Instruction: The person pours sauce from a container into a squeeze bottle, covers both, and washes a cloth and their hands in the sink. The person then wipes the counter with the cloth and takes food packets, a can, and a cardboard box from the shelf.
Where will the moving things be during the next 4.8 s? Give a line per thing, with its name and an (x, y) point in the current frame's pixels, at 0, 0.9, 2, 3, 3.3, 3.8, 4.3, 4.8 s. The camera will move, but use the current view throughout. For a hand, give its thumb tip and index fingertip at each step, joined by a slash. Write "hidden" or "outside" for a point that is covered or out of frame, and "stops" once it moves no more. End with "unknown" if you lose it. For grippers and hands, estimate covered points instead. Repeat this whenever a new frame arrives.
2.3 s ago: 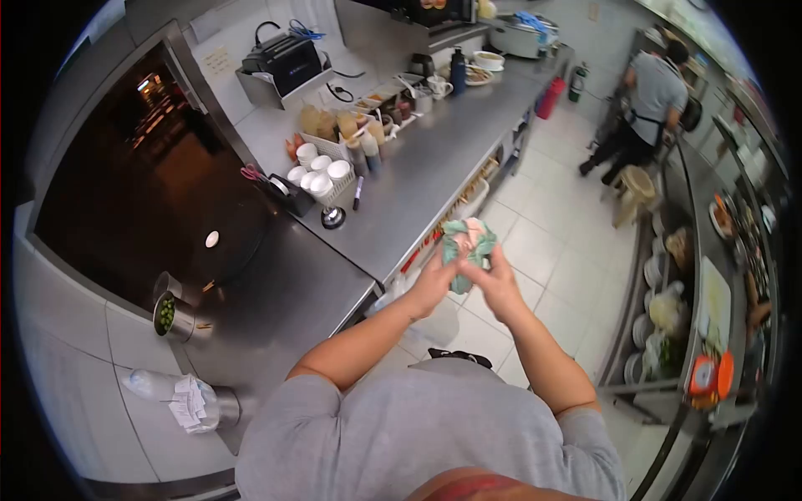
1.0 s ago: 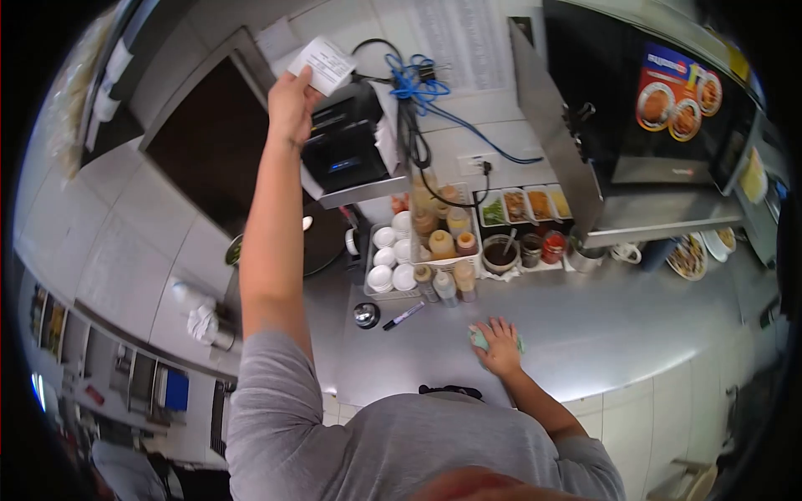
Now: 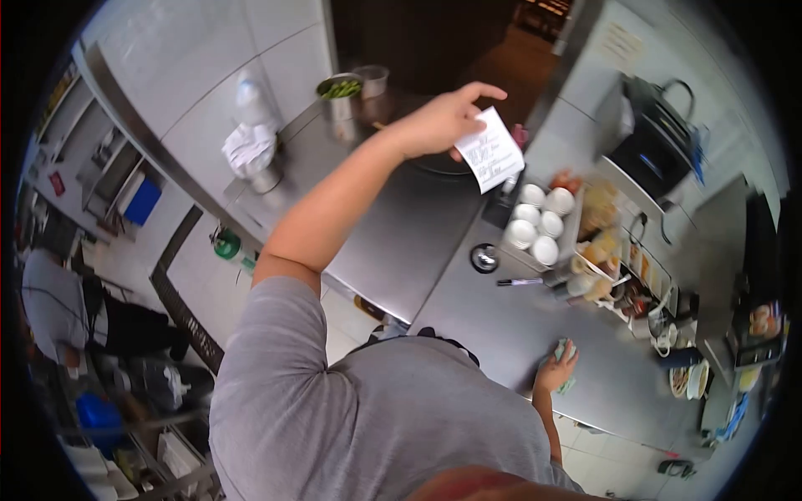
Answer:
green and pink cloth: (564, 366) (519, 342) (520, 345) (547, 328) (547, 328) (547, 328) (547, 323) (621, 379)
white paper order slip: (490, 149) (366, 65) (378, 83) (378, 83) (378, 83) hidden hidden hidden
marker pen with black cap: (519, 282) (519, 282) (519, 282) (519, 282) (510, 287) (722, 348) hidden hidden
dark brown and gold sachet: (384, 128) (384, 128) (384, 128) (384, 128) (370, 128) (483, 313) stops
orange sachet: hidden hidden hidden hidden (353, 127) (468, 288) (467, 274) (467, 274)
left hand: (474, 132)/(499, 116) (364, 65)/(361, 57) (361, 121)/(362, 119) (374, 122)/(371, 130) (363, 126)/(359, 132) (477, 300)/(473, 292) (546, 316)/(547, 298) (589, 255)/(592, 244)
right hand: (555, 356)/(572, 341) (509, 327)/(529, 316) (511, 332)/(530, 318) (527, 296)/(535, 279) (524, 297)/(527, 286) (713, 361)/(720, 361) (546, 334)/(558, 316) (626, 389)/(636, 378)

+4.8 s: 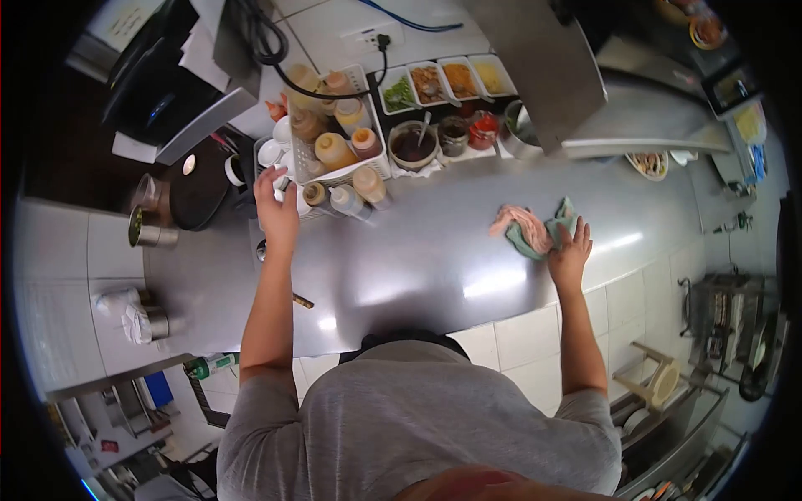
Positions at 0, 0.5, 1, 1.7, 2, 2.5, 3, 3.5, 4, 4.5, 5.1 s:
green and pink cloth: (536, 229) (533, 234) (529, 240) (529, 240) (529, 240) (529, 240) (529, 240) (529, 240) (529, 240) (535, 229) (573, 250)
translucent squeeze bottle: hidden (329, 86) (327, 56) (333, 306) (341, 322) (360, 307) (352, 272) (312, 281) (348, 252) (359, 257) (359, 257)
squeeze bottle nozzle cap: hidden hidden (369, 30) (400, 265) (388, 296) (408, 287) (406, 245) (433, 247) (420, 240) (415, 233) (415, 233)
left hand: (293, 187)/(285, 174) (330, 292)/(326, 278) (311, 291)/(308, 279) (320, 329)/(312, 304) (330, 304)/(348, 331) (339, 288)/(357, 315) (324, 278)/(348, 289) (321, 276)/(297, 245) (364, 272)/(344, 246) (351, 296)/(334, 276) (485, 285)/(488, 266)
right hand: (551, 242)/(555, 218) (331, 80)/(336, 67) (330, 45)/(355, 28) (358, 265)/(373, 276) (335, 307)/(351, 303) (385, 330)/(379, 295) (392, 270)/(383, 246) (418, 265)/(419, 241) (418, 254)/(429, 230) (540, 256)/(544, 248) (638, 258)/(634, 242)

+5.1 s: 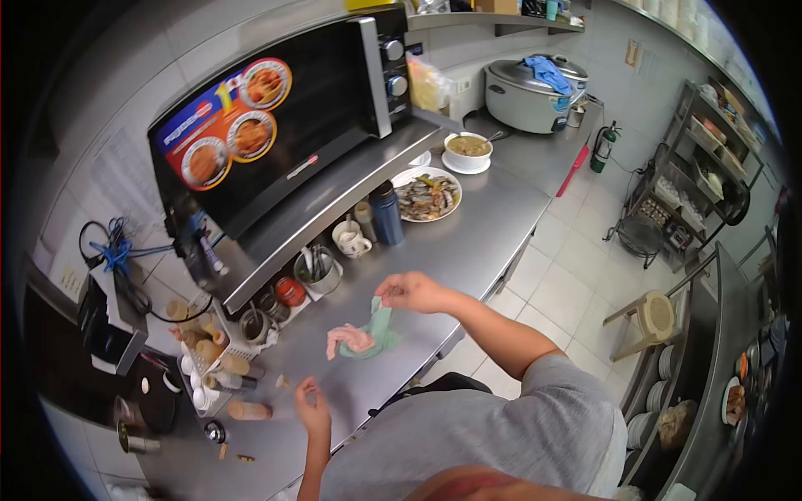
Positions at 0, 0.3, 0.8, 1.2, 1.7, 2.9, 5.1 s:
left hand: (318, 393)/(308, 380) (357, 352)/(336, 333) (434, 281)/(416, 256) (480, 116)/(479, 91) outside outside unknown
right hand: (388, 304)/(381, 295) (459, 195)/(449, 188) (507, 86)/(501, 81) outside outside outside unknown

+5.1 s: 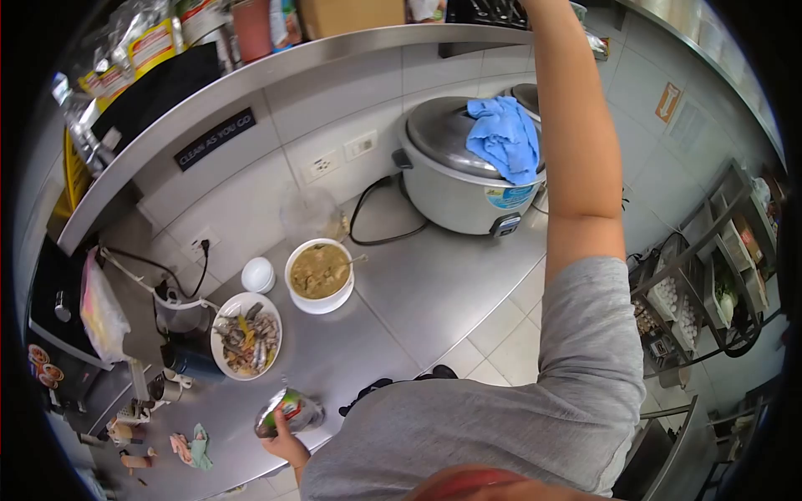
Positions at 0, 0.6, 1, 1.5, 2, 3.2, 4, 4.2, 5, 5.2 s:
small cardboard box: (353, 16) (353, 16) (347, 2) outside (414, 263) (419, 280) (420, 279) (418, 279) (414, 259) (427, 256)
yellow food can: hidden hidden hidden (355, 8) (355, 8) (355, 8) (355, 8) (328, 15) hidden hidden

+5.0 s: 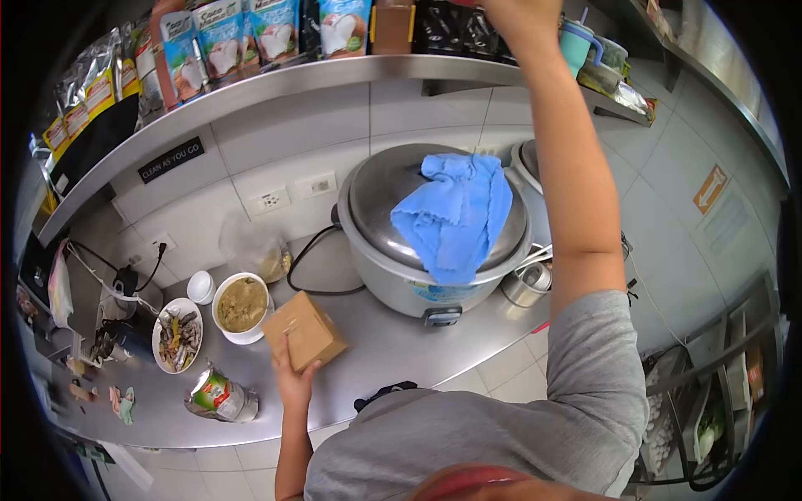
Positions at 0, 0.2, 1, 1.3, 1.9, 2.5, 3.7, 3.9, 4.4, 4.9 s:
small cardboard box: (305, 332) (318, 333) (355, 335) (355, 335) (355, 335) (355, 335) (355, 335) (355, 335) (334, 336) (331, 354)
yellow food can: hidden hidden (541, 289) (594, 284) (672, 160) (623, 91) hidden hidden hidden hidden
left hand: (318, 366)/(283, 336) (335, 366)/(298, 338) (551, 319)/(526, 280) (597, 302)/(585, 275) (617, 230)/(612, 216) (630, 224)/(622, 216) (608, 412)/(595, 416) (584, 463)/(569, 471) (439, 469)/(419, 471) (345, 404)/(298, 386)
right hand: outside (568, 4)/(603, 8) (557, 307)/(572, 261) (610, 287)/(607, 254) (670, 163)/(680, 152) (625, 90)/(632, 86) (535, 345)/(521, 334) (452, 363)/(439, 343) (335, 347)/(325, 327) (361, 369)/(338, 355)

